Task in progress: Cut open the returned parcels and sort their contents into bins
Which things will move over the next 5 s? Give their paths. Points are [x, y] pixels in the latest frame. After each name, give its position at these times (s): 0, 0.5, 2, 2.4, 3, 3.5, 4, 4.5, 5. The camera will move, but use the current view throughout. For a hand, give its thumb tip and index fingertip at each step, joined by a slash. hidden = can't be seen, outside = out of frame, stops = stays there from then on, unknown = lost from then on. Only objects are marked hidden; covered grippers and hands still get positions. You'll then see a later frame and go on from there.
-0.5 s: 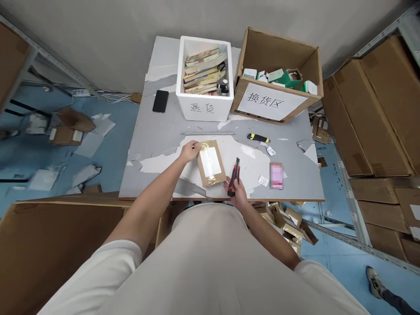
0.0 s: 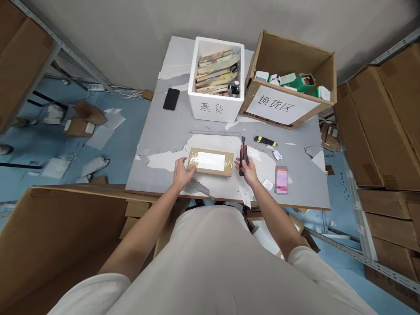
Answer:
small taped cardboard parcel: [211, 162] [214, 162] [212, 161] [218, 174] [218, 174] [218, 170] [218, 166] stops
red and black utility knife: [243, 156] [242, 175] [237, 167] [243, 168] [242, 181] [245, 160] [241, 154] [215, 164] [243, 166]
left hand: [195, 167]/[187, 157] [206, 177]/[207, 150] [194, 171]/[195, 170] [200, 170]/[199, 174] [200, 190]/[201, 184] [204, 176]/[200, 169] [206, 179]/[214, 174] stops
right hand: [242, 159]/[243, 158] [242, 180]/[244, 169] [230, 174]/[236, 171] [236, 171]/[240, 173] [235, 194]/[239, 188] [238, 166]/[242, 169] [240, 161]/[242, 158] [220, 169]/[210, 162] [250, 169]/[235, 165]

